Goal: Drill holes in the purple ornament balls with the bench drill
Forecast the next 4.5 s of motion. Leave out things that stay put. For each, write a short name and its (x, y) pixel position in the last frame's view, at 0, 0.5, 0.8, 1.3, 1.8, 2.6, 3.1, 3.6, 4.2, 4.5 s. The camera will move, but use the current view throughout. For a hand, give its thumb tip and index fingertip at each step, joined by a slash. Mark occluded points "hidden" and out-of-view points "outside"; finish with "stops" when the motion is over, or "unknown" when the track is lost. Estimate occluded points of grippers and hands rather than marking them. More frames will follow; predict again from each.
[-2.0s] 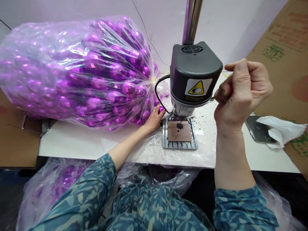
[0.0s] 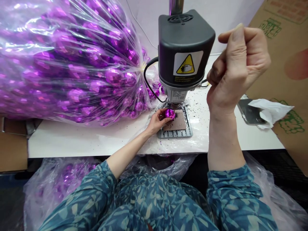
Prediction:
drill feed lever with red grip: (206, 81) (206, 80) (207, 81) (204, 90) (203, 94) (211, 76) stops
purple ornament ball: (170, 114) (174, 116) (174, 117) (174, 117) (174, 117) (166, 151) hidden hidden hidden hidden
left hand: (172, 118)/(168, 109) (177, 122)/(172, 112) (177, 123)/(172, 112) (178, 123)/(172, 112) (178, 123)/(172, 113) (169, 162)/(172, 151) unknown
right hand: (238, 26)/(223, 43) (246, 16)/(223, 42) (264, 26)/(221, 49) (239, 81)/(216, 90) (229, 100)/(213, 97) (247, 19)/(218, 51) (246, 22)/(216, 46) (254, 17)/(216, 49) (260, 21)/(219, 49) (251, 24)/(217, 51)

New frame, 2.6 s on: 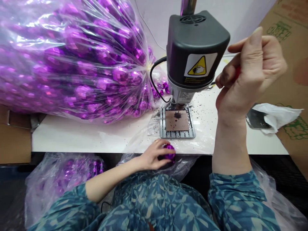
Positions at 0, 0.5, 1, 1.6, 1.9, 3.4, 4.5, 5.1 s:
drill feed lever with red grip: (222, 80) (222, 78) (221, 79) (221, 78) (221, 79) (222, 82) (211, 97) (221, 83)
purple ornament ball: hidden hidden hidden (163, 113) (167, 115) (177, 118) stops
right hand: (266, 24)/(230, 54) (263, 27)/(229, 50) (273, 22)/(229, 52) (281, 28)/(231, 53) (270, 30)/(230, 54) (283, 36)/(230, 57) (238, 106)/(220, 102) (272, 26)/(234, 58)

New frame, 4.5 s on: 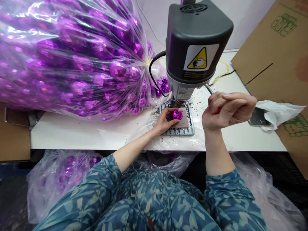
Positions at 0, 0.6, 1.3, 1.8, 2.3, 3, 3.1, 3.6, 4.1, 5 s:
drill feed lever with red grip: (211, 92) (222, 78) (223, 74) (223, 75) (221, 78) (223, 78) (223, 79) (213, 89) (211, 92) (222, 77)
purple ornament ball: hidden hidden hidden hidden (171, 115) (177, 115) (177, 115) (177, 116) (177, 115) hidden
left hand: (181, 121)/(176, 110) (179, 120)/(174, 112) (162, 97)/(164, 94) (161, 99)/(162, 93) (172, 119)/(170, 108) (180, 121)/(176, 110) (180, 122)/(175, 110) (180, 122)/(175, 111) (180, 122)/(175, 111) (159, 105)/(163, 102)
right hand: (239, 101)/(221, 97) (280, 11)/(237, 50) (282, 13)/(233, 48) (273, 23)/(233, 49) (279, 22)/(237, 50) (296, 27)/(235, 53) (294, 32)/(234, 56) (256, 80)/(229, 88) (237, 104)/(218, 101) (271, 24)/(235, 51)

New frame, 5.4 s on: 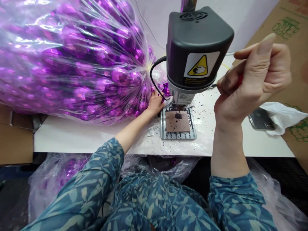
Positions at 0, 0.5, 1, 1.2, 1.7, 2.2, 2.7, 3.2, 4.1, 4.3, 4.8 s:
drill feed lever with red grip: (223, 83) (223, 85) (222, 87) (222, 87) (222, 87) (215, 94) (213, 97) (224, 85) (223, 80) stops
purple ornament ball: hidden (171, 118) (174, 118) (175, 119) (178, 119) (178, 119) (178, 118) (176, 119) hidden hidden hidden
left hand: (165, 102)/(164, 97) (174, 123)/(172, 112) (178, 124)/(174, 113) (180, 125)/(174, 114) (183, 124)/(176, 114) (183, 124)/(176, 114) (183, 124)/(176, 114) (180, 124)/(173, 115) (163, 101)/(166, 95) (172, 95)/(171, 91) (163, 102)/(161, 95)
right hand: (282, 41)/(235, 60) (276, 43)/(233, 63) (275, 46)/(233, 64) (287, 47)/(233, 66) (287, 51)/(233, 68) (259, 86)/(231, 91) (244, 105)/(222, 103) outside/(236, 63) (274, 26)/(234, 56) (271, 30)/(233, 55) (276, 31)/(233, 59)

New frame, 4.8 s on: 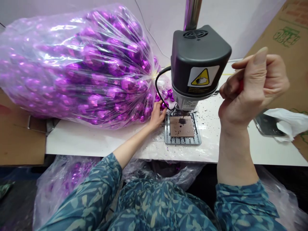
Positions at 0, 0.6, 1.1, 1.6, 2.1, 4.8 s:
drill feed lever with red grip: (225, 90) (226, 92) (225, 93) (224, 94) (218, 101) (226, 88)
purple ornament ball: (164, 106) (176, 118) (180, 121) (182, 124) (182, 124) hidden
left hand: (166, 107)/(165, 101) (177, 119)/(176, 112) (183, 126)/(178, 115) (183, 131)/(181, 119) (183, 131)/(180, 118) unknown
right hand: (267, 49)/(232, 70) (275, 54)/(231, 72) (267, 58)/(234, 74) (266, 60)/(232, 77) (262, 95)/(229, 98) (272, 39)/(231, 69)

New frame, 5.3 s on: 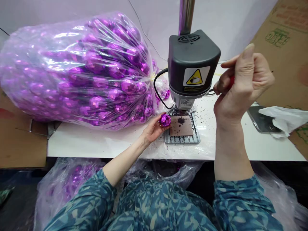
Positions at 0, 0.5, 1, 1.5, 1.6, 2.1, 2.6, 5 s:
drill feed lever with red grip: (218, 87) (218, 88) (218, 89) (218, 89) (218, 90) (217, 93) (213, 99) (219, 86)
purple ornament ball: (165, 121) (167, 119) (173, 119) (179, 120) (180, 121) (181, 123) (181, 123) hidden
left hand: (162, 116)/(165, 113) (165, 112)/(168, 113) (174, 119)/(170, 115) (181, 125)/(176, 116) (182, 126)/(177, 117) (185, 130)/(179, 119) (185, 130)/(179, 119) (162, 107)/(167, 102)
right hand: (257, 45)/(223, 69) (257, 48)/(222, 71) (256, 51)/(223, 72) (257, 52)/(222, 72) (257, 52)/(222, 72) (259, 61)/(224, 82) (248, 93)/(220, 98) (254, 44)/(221, 70)

